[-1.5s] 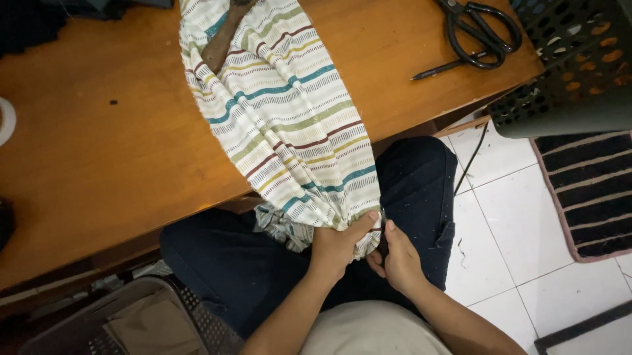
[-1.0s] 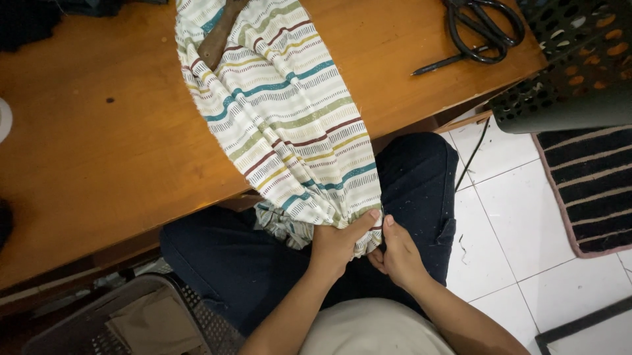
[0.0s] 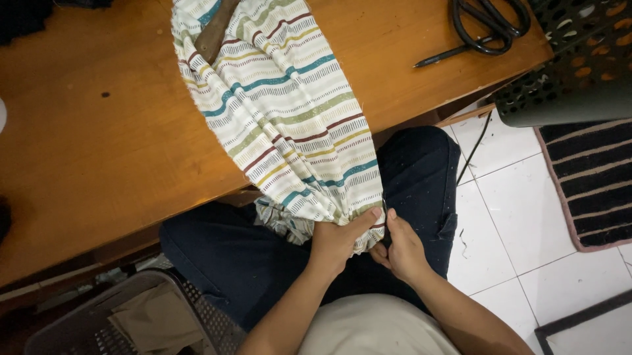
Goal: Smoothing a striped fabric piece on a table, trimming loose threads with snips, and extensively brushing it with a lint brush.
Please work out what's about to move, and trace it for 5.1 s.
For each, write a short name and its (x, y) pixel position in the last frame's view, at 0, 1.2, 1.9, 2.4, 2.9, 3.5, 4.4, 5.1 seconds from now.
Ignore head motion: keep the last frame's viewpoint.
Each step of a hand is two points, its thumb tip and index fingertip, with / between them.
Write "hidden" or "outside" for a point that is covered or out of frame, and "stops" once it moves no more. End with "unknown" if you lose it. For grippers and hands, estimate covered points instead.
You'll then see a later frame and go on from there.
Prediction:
small black thread snips: (386, 219) (382, 204) (382, 199) (380, 197) (380, 197) (377, 186) (377, 188) (375, 181)
left hand: (382, 208)/(358, 177) (381, 214)/(357, 183) (380, 216)/(355, 184) (382, 217)/(358, 186) (381, 221)/(358, 189) (382, 220)/(362, 190) (383, 221)/(365, 192) (380, 217)/(367, 193)
right hand: (393, 210)/(378, 243) (389, 200)/(372, 238) (389, 194)/(373, 230) (387, 192)/(371, 226) (389, 188)/(374, 219) (385, 177)/(369, 219) (386, 180)/(372, 217) (382, 171)/(368, 209)

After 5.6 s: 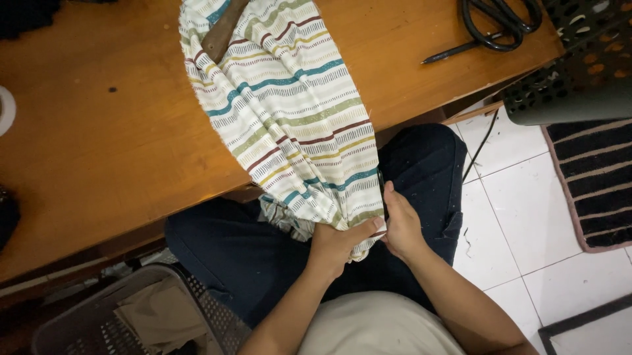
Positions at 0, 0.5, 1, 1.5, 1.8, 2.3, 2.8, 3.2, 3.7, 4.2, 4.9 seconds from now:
small black thread snips: (382, 186) (379, 176) (378, 173) (379, 170) (378, 167) (378, 166) (375, 162) (378, 177) (375, 159) stops
right hand: (388, 174)/(378, 209) (385, 165)/(374, 201) (385, 165)/(367, 200) (389, 163)/(371, 197) (387, 159)/(369, 193) (386, 159)/(363, 193) (385, 164)/(362, 183) (385, 172)/(365, 188) (385, 159)/(361, 176) (381, 151)/(358, 189) (379, 155)/(361, 167)

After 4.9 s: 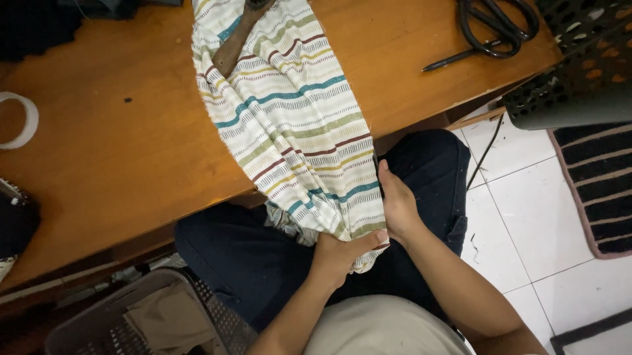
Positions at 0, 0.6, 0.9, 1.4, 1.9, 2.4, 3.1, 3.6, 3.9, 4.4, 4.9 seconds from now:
white striped fabric: (299, 130) (298, 131) (298, 131) (298, 132) (298, 133) (297, 131) (295, 135) (285, 142) (284, 152) (276, 145) (266, 124)
small black thread snips: (377, 164) (374, 161) (373, 163) (374, 160) (373, 159) (370, 153) (386, 214) (429, 256) (440, 271) (406, 274) (399, 272)
left hand: (384, 232)/(371, 205) (384, 232)/(371, 205) (383, 229)/(371, 207) (384, 232)/(374, 210) (385, 237)/(376, 215) (382, 236)/(373, 215) (375, 250)/(356, 216) (316, 258)/(317, 243) (241, 252)/(268, 214) (284, 247)/(321, 218) (331, 220)/(332, 212)
right hand: (383, 163)/(365, 175) (380, 155)/(358, 186) (379, 154)/(359, 193) (383, 163)/(363, 181) (384, 162)/(362, 182) (378, 147)/(358, 185) (406, 192)/(382, 213) (383, 259)/(419, 269) (389, 270)/(424, 281) (364, 270)/(398, 281) (358, 278)/(392, 282)

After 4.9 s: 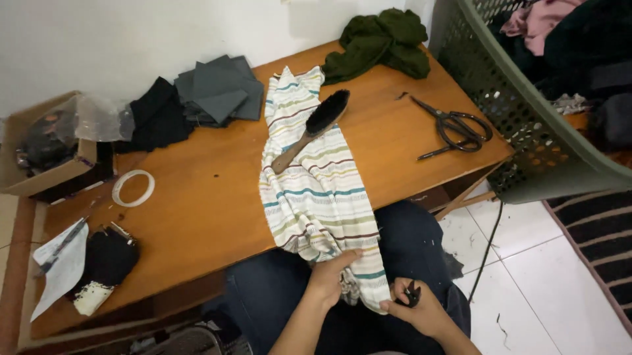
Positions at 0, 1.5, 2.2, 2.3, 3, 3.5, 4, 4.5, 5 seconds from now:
small black thread snips: (412, 294) (384, 272) (383, 266) (382, 265) (381, 260) (379, 248) (379, 239) (377, 234) (377, 232)
left hand: (359, 251)/(359, 248) (372, 239)/(352, 222) (374, 244)/(356, 225) (375, 244)/(355, 225) (376, 248)/(353, 228) (376, 249)/(358, 231) (374, 247)/(355, 226) (374, 246)/(360, 227) (376, 244)/(362, 228)
right hand: (381, 300)/(407, 302) (386, 252)/(373, 268) (388, 244)/(377, 266) (387, 242)/(376, 265) (385, 240)/(372, 264) (386, 242)/(374, 264) (387, 241)/(380, 263) (384, 234)/(374, 262) (383, 233)/(375, 257)

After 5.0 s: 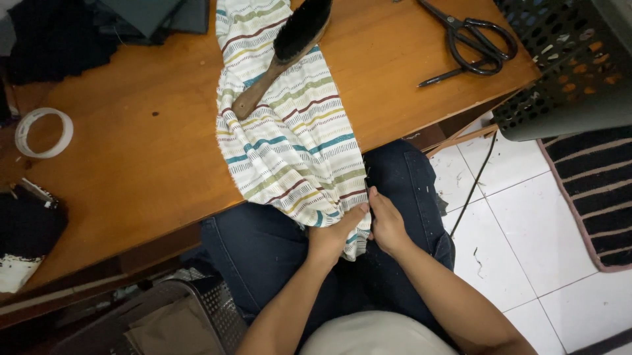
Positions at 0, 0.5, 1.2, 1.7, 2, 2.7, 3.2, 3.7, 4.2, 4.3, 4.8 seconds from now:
small black thread snips: (368, 184) (368, 182) (365, 182) (366, 179) (366, 179) (367, 177) (366, 172) (365, 170) (367, 173) (366, 174) (366, 167)
right hand: (376, 184)/(365, 215) (376, 177)/(343, 193) (366, 174)/(355, 205) (372, 168)/(357, 205) (371, 167)/(346, 200) (373, 176)/(350, 195) (366, 172)/(344, 184) (369, 171)/(341, 184) (373, 171)/(349, 183) (370, 171)/(344, 178) (370, 166)/(347, 181)

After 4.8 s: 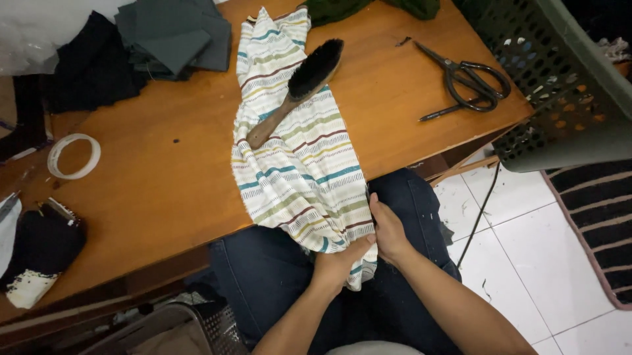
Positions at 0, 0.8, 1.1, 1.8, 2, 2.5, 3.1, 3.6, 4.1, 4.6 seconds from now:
right hand: (373, 195)/(350, 208) (374, 197)/(351, 209) (373, 196)/(350, 206) (376, 204)/(359, 218) (375, 195)/(354, 213) (370, 190)/(345, 206) (371, 190)/(349, 210) (371, 186)/(345, 205) (372, 188)/(353, 208) (373, 188)/(351, 209)

